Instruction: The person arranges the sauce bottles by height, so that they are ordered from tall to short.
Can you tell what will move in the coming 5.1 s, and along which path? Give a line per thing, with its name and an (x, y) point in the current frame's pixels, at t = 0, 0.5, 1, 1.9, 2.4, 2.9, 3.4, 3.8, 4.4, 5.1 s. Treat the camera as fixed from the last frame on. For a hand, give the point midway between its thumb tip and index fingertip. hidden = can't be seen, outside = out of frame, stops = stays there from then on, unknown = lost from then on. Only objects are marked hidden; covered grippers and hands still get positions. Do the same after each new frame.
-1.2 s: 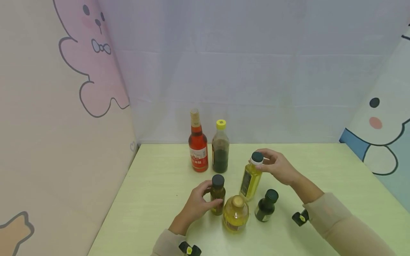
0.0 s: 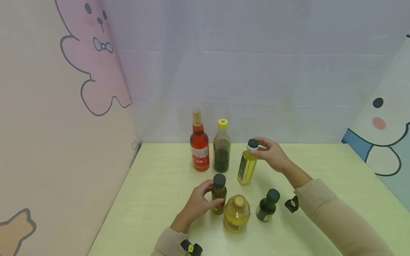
square pale yellow oil bottle with dark cap: (248, 164) (246, 160) (243, 155) (239, 151) stops
right hand: (250, 148) (248, 142) (245, 137) (239, 135) (239, 134) (238, 135) (238, 136) (246, 140) (254, 148) (269, 164)

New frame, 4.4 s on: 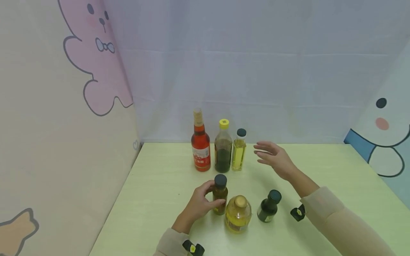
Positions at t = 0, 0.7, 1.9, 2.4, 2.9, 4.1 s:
right hand: (256, 149) (270, 165) (277, 187) (275, 195) (273, 197) (272, 197)

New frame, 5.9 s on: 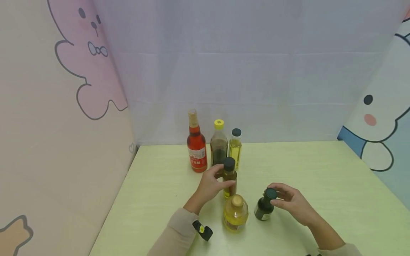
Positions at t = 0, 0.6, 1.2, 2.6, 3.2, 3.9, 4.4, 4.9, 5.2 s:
slim brown oil bottle with black cap: (229, 178) (237, 174) (241, 171) (249, 157) (253, 155) stops
left hand: (232, 174) (239, 170) (244, 167) (254, 154) (258, 153) (257, 151) stops

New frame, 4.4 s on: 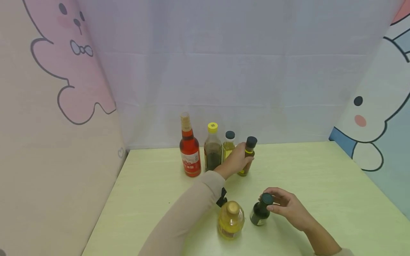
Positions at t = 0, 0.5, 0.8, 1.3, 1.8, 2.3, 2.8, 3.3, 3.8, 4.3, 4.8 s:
left hand: (250, 152) (250, 152) (250, 152) (249, 151) (249, 152) (245, 156) (243, 162) (239, 167) (238, 174) (235, 182) (231, 189)

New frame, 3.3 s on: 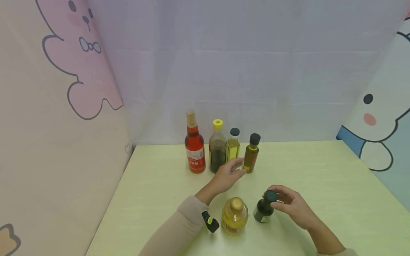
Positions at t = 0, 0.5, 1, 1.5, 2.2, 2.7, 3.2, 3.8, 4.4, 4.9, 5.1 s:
round yellow oil bottle with gold cap: (234, 216) (234, 216) (234, 216) (234, 216) (234, 216) (235, 216) (235, 216) (236, 213) (238, 205) (238, 200) (239, 198)
left hand: (244, 164) (243, 171) (239, 179) (235, 186) (236, 201) (237, 211) (237, 211) (239, 209) (241, 200) (242, 194) (242, 191)

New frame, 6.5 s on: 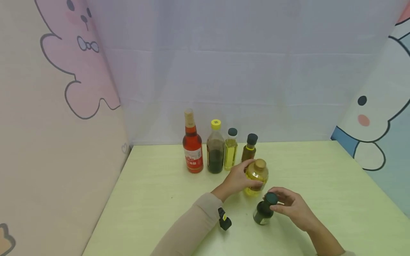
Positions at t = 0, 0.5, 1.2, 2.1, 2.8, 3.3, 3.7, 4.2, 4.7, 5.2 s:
round yellow oil bottle with gold cap: (256, 178) (261, 175) (266, 171) (270, 165) (270, 163) stops
small dark green bottle: (264, 209) (264, 209) (264, 209) (265, 208) (265, 208) (264, 208) (265, 207) (268, 205) (274, 197) (280, 189)
left hand: (259, 171) (265, 169) (270, 166) (273, 160) (270, 157) stops
right hand: (268, 199) (268, 199) (269, 200) (269, 200) (269, 200) (269, 199) (269, 199) (273, 195) (280, 187) (286, 179)

